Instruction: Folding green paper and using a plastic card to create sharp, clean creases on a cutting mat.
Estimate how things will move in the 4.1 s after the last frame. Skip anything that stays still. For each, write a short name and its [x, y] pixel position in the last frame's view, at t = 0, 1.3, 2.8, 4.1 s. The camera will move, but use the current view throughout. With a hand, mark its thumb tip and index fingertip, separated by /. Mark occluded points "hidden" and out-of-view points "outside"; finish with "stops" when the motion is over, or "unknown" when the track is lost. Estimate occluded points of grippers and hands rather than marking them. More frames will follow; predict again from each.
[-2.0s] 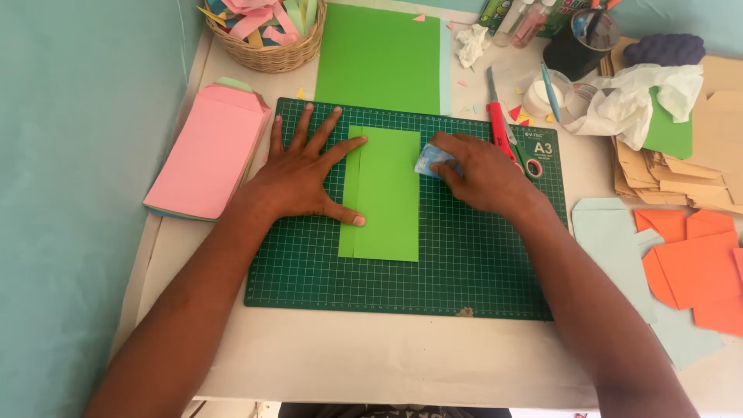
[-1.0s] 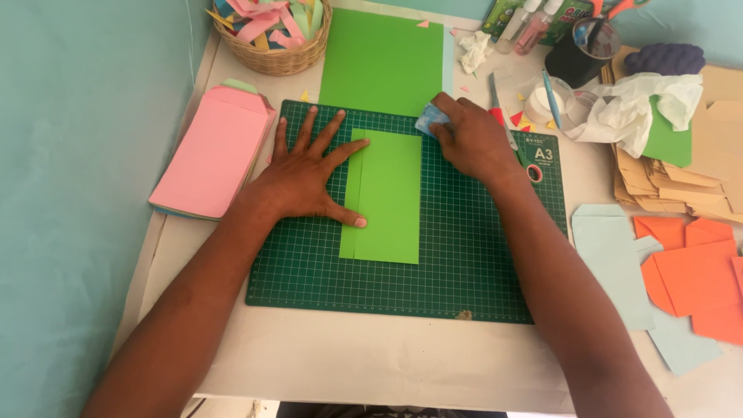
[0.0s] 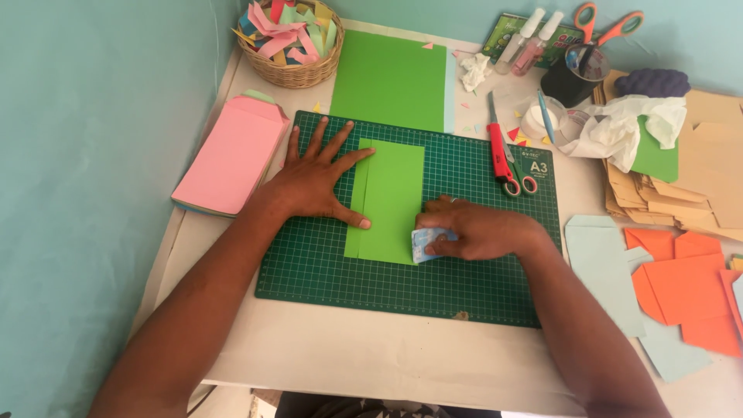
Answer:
blue plastic card: [438, 244] [436, 187] [442, 149] [438, 223]
left hand: [370, 232]/[370, 152] [370, 232]/[370, 152] [370, 231]/[370, 153] [401, 235]/[407, 184]
right hand: [428, 252]/[416, 243] [434, 190]/[434, 178] [434, 155]/[437, 141] [441, 229]/[421, 202]

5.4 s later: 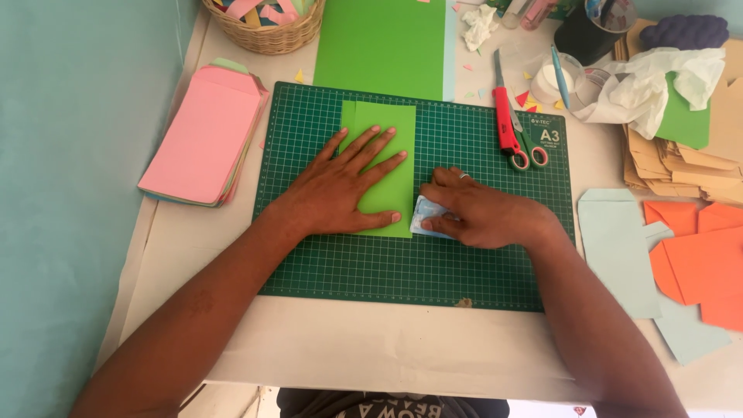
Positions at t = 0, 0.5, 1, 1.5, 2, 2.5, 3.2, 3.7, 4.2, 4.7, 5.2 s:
blue plastic card: [438, 218] [445, 210] [438, 232] [435, 227] [433, 214] [431, 200] [433, 177] [433, 159] [435, 132] [446, 115] [441, 140]
left hand: [400, 220]/[406, 155] [398, 235]/[403, 169] [399, 236]/[400, 169] [399, 236]/[399, 169] [399, 236]/[400, 165] stops
right hand: [428, 225]/[428, 216] [432, 218]/[436, 205] [420, 248]/[438, 230] [417, 240]/[429, 224] [422, 226]/[419, 207] [421, 211]/[422, 191] [421, 186]/[428, 168] [422, 170]/[428, 152] [426, 141]/[433, 121] [422, 114]/[444, 108] [421, 134]/[445, 133]

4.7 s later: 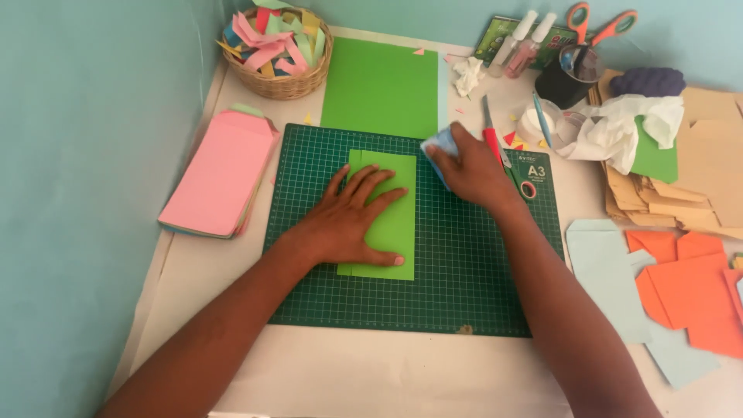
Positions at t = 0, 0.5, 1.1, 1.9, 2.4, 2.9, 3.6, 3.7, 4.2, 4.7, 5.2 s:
blue plastic card: [443, 156] [439, 177] [440, 168] [440, 181] [442, 173] [440, 190] [442, 183] [441, 193] [443, 195] [443, 181] [444, 205]
right hand: [422, 154]/[441, 149] [420, 172]/[442, 171] [425, 154]/[444, 159] [420, 174]/[442, 175] [427, 158]/[443, 165] [421, 185]/[440, 187] [424, 173]/[437, 183] [421, 189]/[440, 190] [421, 190]/[435, 189] [425, 170]/[439, 176] [421, 202]/[440, 202]

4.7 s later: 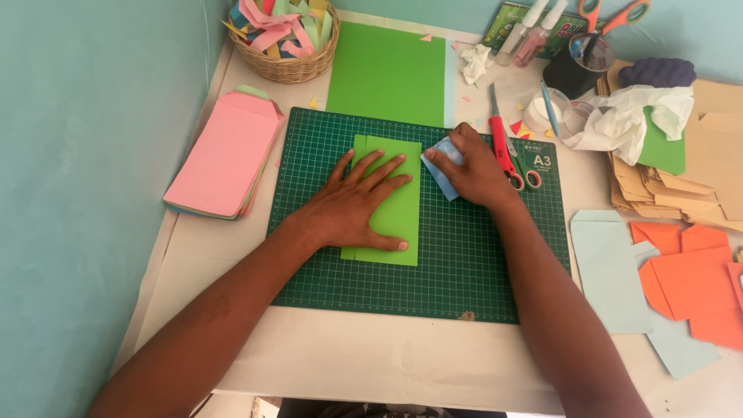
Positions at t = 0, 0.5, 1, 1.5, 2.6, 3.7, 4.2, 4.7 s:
blue plastic card: [447, 167] [447, 191] [445, 178] [449, 191] [444, 174] [443, 177] [448, 194] [442, 186]
right hand: [429, 156]/[442, 163] [424, 188]/[443, 188] [424, 169]/[437, 173] [426, 189]/[447, 187] [426, 164]/[438, 168] [424, 167]/[437, 171] [424, 194]/[440, 193] [421, 181]/[433, 179]

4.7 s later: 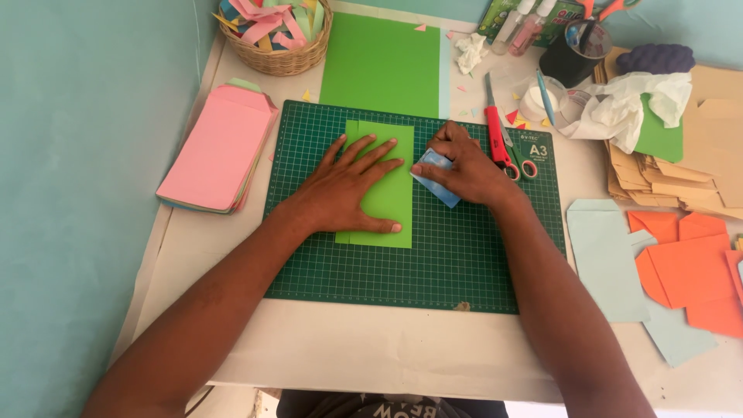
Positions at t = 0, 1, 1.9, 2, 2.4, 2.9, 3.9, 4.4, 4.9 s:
folded green paper: [377, 183] [377, 183] [375, 171] stops
blue plastic card: [438, 178] [440, 186] [439, 190] [439, 185] [436, 172] [440, 194] [441, 202] [438, 184] [439, 180]
left hand: [401, 233]/[400, 164] [401, 233]/[401, 165] [399, 219]/[397, 162] [398, 219]/[396, 161] [398, 219]/[396, 162] [398, 219]/[396, 162] [398, 218]/[397, 162] [397, 218]/[396, 162] [399, 224]/[396, 161]
right hand: [417, 172]/[429, 171] [414, 184]/[428, 181] [413, 191]/[430, 186] [413, 183]/[428, 181] [416, 163]/[429, 167] [416, 199]/[429, 191] [414, 206]/[432, 200] [413, 182]/[428, 182] [420, 174]/[434, 181]

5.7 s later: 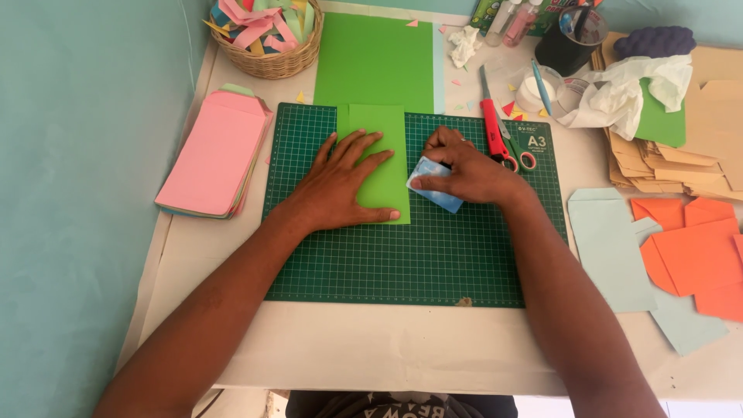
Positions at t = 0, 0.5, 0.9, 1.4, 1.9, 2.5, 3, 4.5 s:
blue plastic card: [437, 185] [436, 188] [438, 196] [433, 180] [439, 201] [435, 181] [439, 203] [439, 206]
right hand: [416, 188]/[424, 181] [417, 193]/[428, 186] [415, 202]/[424, 192] [414, 183]/[423, 180] [417, 208]/[426, 199] [413, 184]/[428, 184] [414, 211]/[434, 206] [415, 216]/[423, 206]

